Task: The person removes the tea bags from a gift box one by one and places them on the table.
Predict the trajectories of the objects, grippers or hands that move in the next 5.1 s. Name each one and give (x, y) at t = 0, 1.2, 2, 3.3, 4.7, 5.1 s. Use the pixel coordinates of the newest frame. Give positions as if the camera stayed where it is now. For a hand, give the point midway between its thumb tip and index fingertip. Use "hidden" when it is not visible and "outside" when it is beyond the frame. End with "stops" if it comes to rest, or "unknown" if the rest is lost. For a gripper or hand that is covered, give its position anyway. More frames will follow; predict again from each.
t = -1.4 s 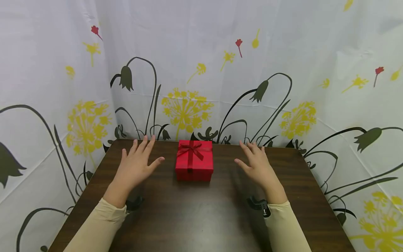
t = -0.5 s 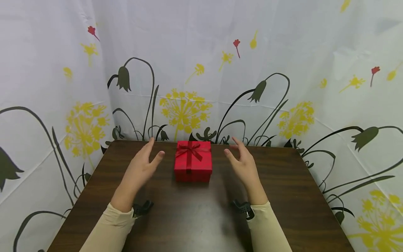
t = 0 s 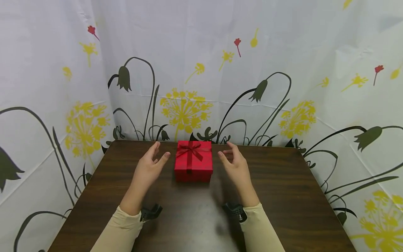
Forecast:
red gift box lid with ribbon bow: (193, 156) (194, 156) (195, 155) (195, 154) (194, 146) (191, 144)
left hand: (157, 146) (171, 162) (174, 163) (174, 162) (171, 154) (168, 154)
right hand: (214, 146) (202, 160) (202, 162) (202, 162) (203, 154) (200, 154)

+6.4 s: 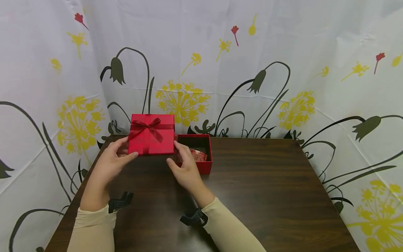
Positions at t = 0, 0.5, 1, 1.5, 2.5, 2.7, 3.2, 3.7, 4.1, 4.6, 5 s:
red gift box lid with ribbon bow: (152, 134) (143, 142) (143, 151) (146, 156) stops
left hand: (129, 145) (121, 154) (120, 160) (122, 165) (124, 164) (125, 164) (123, 166) (119, 160) (125, 146) (144, 137) (153, 135)
right hand: (164, 149) (153, 159) (151, 167) (154, 167) (153, 170) (153, 170) (153, 172) (153, 171) (154, 166) (169, 148) (180, 137)

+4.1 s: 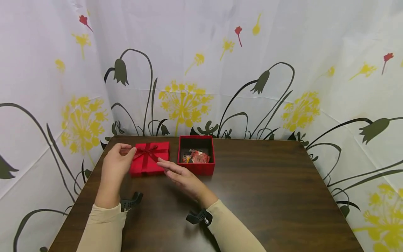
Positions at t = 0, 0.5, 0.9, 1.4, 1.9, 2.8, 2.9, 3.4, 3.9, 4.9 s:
left hand: (128, 146) (146, 138) (156, 136) (169, 141) (179, 146) (181, 150) stops
right hand: (157, 167) (172, 149) (182, 138) (187, 136) (187, 139) (186, 141) (186, 142) (191, 150) (192, 154) (188, 154)

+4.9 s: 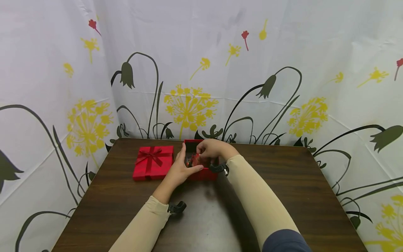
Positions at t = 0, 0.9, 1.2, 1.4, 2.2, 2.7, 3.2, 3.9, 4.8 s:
red and black tea bag packet: (199, 160) (199, 156) (198, 151) (197, 151) (203, 151) (207, 153) (218, 154) (238, 148) (240, 158)
right hand: (192, 158) (194, 154) (192, 149) (191, 148) (196, 148) (201, 156) (214, 155) (233, 149) (233, 157)

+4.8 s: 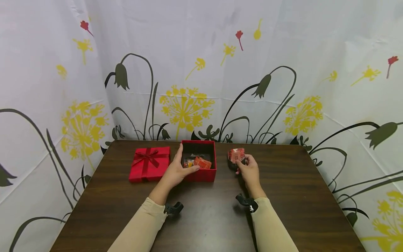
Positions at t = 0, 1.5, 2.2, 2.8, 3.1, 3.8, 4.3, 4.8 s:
right hand: (230, 157) (221, 160) (220, 160) (224, 157) (227, 159) (228, 153) (212, 152) (197, 148)

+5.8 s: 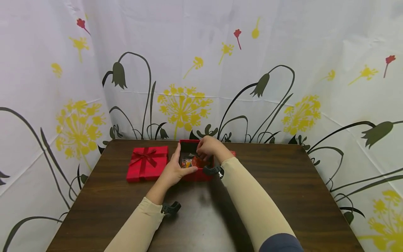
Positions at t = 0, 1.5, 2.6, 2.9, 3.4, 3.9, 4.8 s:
orange tea bag packet: (200, 162) (198, 162) (197, 156) (197, 149) (197, 142) (204, 143) (224, 156)
right hand: (190, 152) (188, 159) (188, 155) (188, 146) (188, 142) (196, 143) (218, 153)

